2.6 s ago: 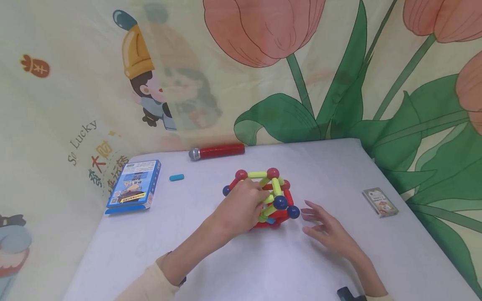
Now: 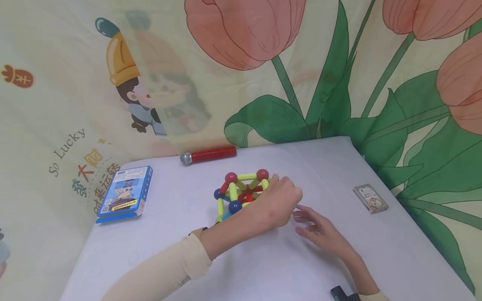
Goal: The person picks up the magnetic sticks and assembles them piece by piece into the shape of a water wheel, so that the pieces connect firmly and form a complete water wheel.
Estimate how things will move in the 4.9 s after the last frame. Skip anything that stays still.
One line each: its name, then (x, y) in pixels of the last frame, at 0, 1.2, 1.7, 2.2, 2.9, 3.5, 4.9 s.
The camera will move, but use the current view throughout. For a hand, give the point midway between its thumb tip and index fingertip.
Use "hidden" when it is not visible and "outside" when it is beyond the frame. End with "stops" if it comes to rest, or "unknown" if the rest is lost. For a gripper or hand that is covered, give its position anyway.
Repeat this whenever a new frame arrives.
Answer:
left hand: (294, 211) (292, 218) (282, 211) (282, 212) (280, 214) (280, 214) (217, 206)
right hand: (293, 218) (285, 214) (282, 208) (280, 211) (281, 212) (280, 212) (273, 209)

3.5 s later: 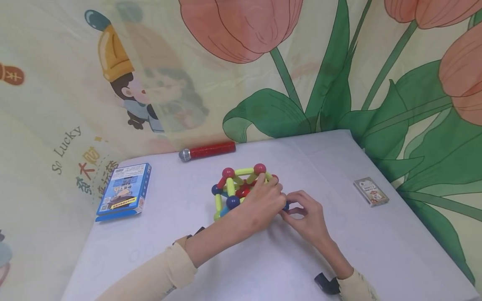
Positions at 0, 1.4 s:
left hand: (280, 210) (217, 203)

